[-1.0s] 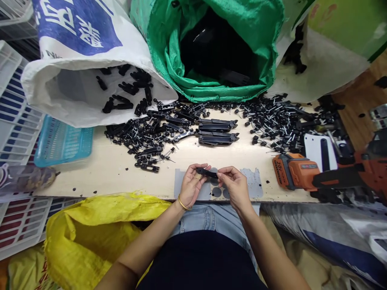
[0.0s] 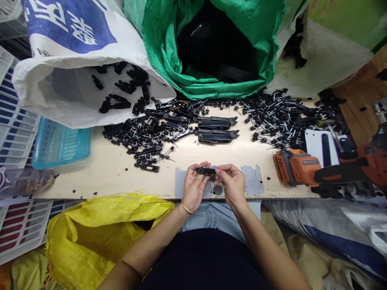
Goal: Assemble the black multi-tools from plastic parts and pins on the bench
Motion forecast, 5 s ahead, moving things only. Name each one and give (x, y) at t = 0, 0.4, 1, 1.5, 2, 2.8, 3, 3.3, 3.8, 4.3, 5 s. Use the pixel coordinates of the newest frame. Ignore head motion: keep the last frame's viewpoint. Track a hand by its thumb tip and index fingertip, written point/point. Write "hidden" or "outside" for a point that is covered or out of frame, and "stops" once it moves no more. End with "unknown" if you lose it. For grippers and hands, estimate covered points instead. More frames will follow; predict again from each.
short black ball-end link: (206, 172) (206, 170) (205, 167) (204, 164) (207, 167) (202, 157) (198, 156) (199, 158) (206, 168) (208, 163) (210, 162)
long black plastic handle: (233, 73) (233, 73) (233, 73) (233, 73) (233, 73) (231, 67) (231, 62) (228, 161) (216, 165) (215, 164) (218, 160)
left hand: (205, 172)/(200, 167) (205, 171)/(199, 166) (203, 166)/(201, 163) (200, 163)/(196, 162) (206, 164)/(200, 160) (206, 157)/(205, 150) (202, 158)/(201, 150) (202, 159)/(201, 152) (208, 167)/(208, 161) (211, 166)/(212, 160) (213, 163)/(216, 158)
right hand: (216, 169)/(219, 168) (216, 167)/(218, 167) (213, 167)/(215, 168) (231, 166)/(231, 166) (210, 168)/(211, 167) (237, 74)/(241, 63) (234, 80)/(240, 70) (234, 169)/(237, 165) (216, 168)/(214, 159) (215, 170)/(213, 158) (216, 171)/(213, 156)

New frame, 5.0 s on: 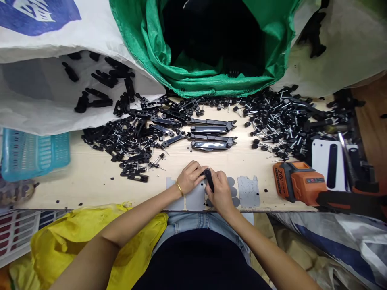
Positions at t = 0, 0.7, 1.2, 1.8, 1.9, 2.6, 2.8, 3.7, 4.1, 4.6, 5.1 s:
short black ball-end link: (203, 172) (201, 173) (200, 173) (198, 169) (193, 168) (189, 201) (188, 209) (184, 244) (207, 238) (212, 241) (211, 256)
long black plastic handle: (209, 180) (218, 187) (218, 187) (214, 183) (210, 182) (199, 179) (201, 183) (200, 228) (204, 199) (206, 200) (209, 213)
black forked arm: hidden hidden hidden (298, 101) (286, 109) (252, 165) (252, 165) (229, 182) (242, 179) (237, 180) (224, 178)
left hand: (206, 175)/(209, 168) (203, 173)/(206, 166) (203, 172)/(207, 165) (198, 170)/(201, 159) (193, 170)/(194, 157) (203, 179)/(204, 175) (206, 182)/(205, 174) (215, 203)/(216, 209) (215, 199)/(213, 197) (213, 199)/(211, 193) (209, 213)/(210, 198)
right hand: (209, 183)/(206, 166) (250, 142)/(246, 136) (294, 93)/(293, 88) (331, 101)/(323, 99) (314, 118)/(312, 112) (235, 164)/(238, 180) (237, 160)/(238, 173) (219, 192)/(219, 196) (224, 186)/(220, 188) (220, 189)/(219, 189) (212, 193)/(211, 192)

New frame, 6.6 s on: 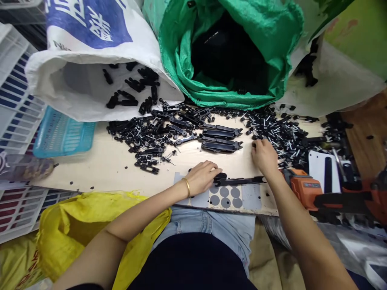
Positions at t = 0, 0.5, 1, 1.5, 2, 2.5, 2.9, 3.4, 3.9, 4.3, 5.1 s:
short black ball-end link: hidden (191, 186) (191, 185) (192, 186) (191, 186) (192, 178) hidden hidden hidden hidden hidden
long black plastic handle: (218, 178) (207, 175) (206, 174) (207, 175) (207, 175) (210, 169) (209, 178) (205, 234) (222, 231) (219, 190) (212, 157)
black forked arm: (243, 181) (232, 182) (249, 180) (251, 181) (250, 182) (254, 179) (256, 185) (226, 246) (241, 234) (240, 186) (214, 149)
black-headed metal pin: (254, 145) (240, 173) hidden hidden hidden hidden hidden hidden hidden hidden hidden
small black pin cap: hidden (176, 153) (185, 165) hidden hidden hidden hidden hidden hidden hidden hidden
left hand: (210, 177)/(220, 170) (175, 156)/(178, 153) (189, 169)/(187, 165) (188, 173)/(192, 173) (190, 175)/(193, 171) (186, 181)/(202, 165) (215, 186)/(220, 171) (213, 262)/(217, 228) (243, 286)/(241, 218) (233, 201)/(229, 179) (286, 222)/(325, 243)
right hand: (255, 147)/(252, 144) (240, 173)/(241, 169) (225, 179)/(220, 172) (224, 187)/(223, 172) (226, 184)/(225, 172) (228, 180)/(225, 165) (228, 188)/(224, 169) (222, 262)/(234, 269) (247, 230)/(219, 210) (245, 183)/(221, 167) unknown

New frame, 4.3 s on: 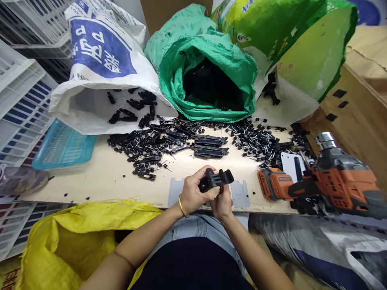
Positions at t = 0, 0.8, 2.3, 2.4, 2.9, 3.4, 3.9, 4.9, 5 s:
long black plastic handle: (209, 181) (204, 158) stops
black forked arm: (225, 178) (205, 152) stops
short black ball-end link: (181, 147) (181, 147) (179, 149) (174, 150) (177, 174) (192, 177) (195, 179) (198, 174) (198, 173)
long black plastic handle: hidden hidden (208, 184) (208, 183) (197, 169) (214, 171) (215, 184) (206, 179) (205, 178)
left hand: (219, 186)/(215, 172) (263, 203)/(293, 217) (175, 155)/(175, 150) (171, 155)/(172, 150) (173, 167)/(177, 163) (191, 178)/(194, 173) (196, 179)/(197, 174) (198, 175)/(198, 169) (199, 176)/(199, 170)
right hand: (228, 175)/(210, 166) (301, 68)/(260, 57) (217, 188)/(220, 186) (215, 186)/(218, 184) (196, 174)/(195, 168) (218, 167)/(228, 157) (221, 190)/(229, 187) (206, 184)/(203, 170) (206, 185)/(203, 170)

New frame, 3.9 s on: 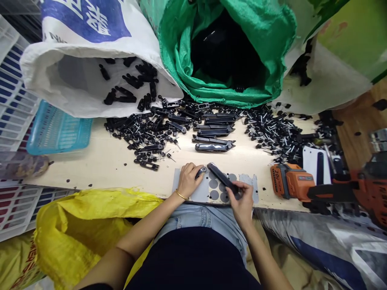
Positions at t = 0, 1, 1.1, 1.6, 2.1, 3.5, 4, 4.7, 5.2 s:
short black ball-end link: (201, 172) (203, 163) (203, 163) (204, 165) (206, 164) (207, 163) (207, 163) (206, 163) hidden
long black plastic handle: (223, 179) (213, 172) (213, 172) (213, 173) (212, 172) (213, 182) (211, 170) (214, 180) (199, 170)
black forked arm: hidden hidden hidden hidden hidden hidden hidden (304, 107) (264, 161)
black forked arm: hidden hidden hidden hidden hidden hidden hidden (294, 96) (253, 129)
left hand: (203, 172)/(203, 166) (205, 167)/(205, 160) (205, 168)/(206, 162) (205, 169)/(206, 163) (207, 164)/(209, 159) (203, 167)/(207, 161) (202, 168)/(209, 160) (203, 167)/(208, 160) (186, 168)/(186, 153)
right hand: (230, 186)/(239, 183) (213, 178)/(211, 162) (213, 178)/(211, 163) (212, 178)/(210, 163) (212, 178)/(210, 163) (255, 141)/(254, 134) unknown

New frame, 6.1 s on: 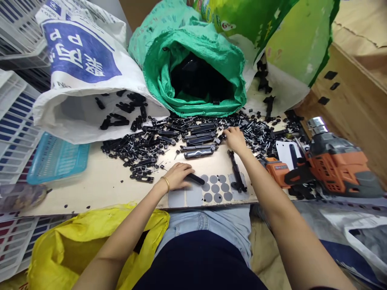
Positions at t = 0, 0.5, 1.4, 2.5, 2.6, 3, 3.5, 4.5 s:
short black ball-end link: hidden (189, 186) (204, 198) (212, 225) (211, 225) (208, 228) (200, 213) (187, 190)
long black plastic handle: (193, 178) (203, 166) (198, 174) (206, 190) (207, 190) (208, 190) (209, 187) (202, 175)
black forked arm: (236, 172) (234, 171) (222, 173) (223, 164) (223, 164) (223, 163) (228, 164) (230, 171)
black forked arm: (226, 135) (239, 127) stops
left hand: (193, 184)/(196, 172) (199, 169)/(200, 165) (211, 175)/(206, 174) (205, 198)/(205, 189) (206, 200)/(205, 190) (203, 200)/(203, 193) (203, 197)/(204, 191) (201, 173)/(205, 168)
right hand: (229, 136)/(224, 133) (229, 166)/(237, 169) (216, 172)/(215, 171) (219, 163)/(215, 171) (218, 163)/(213, 175) (218, 163)/(214, 176) (223, 163)/(218, 173) (209, 178)/(208, 169)

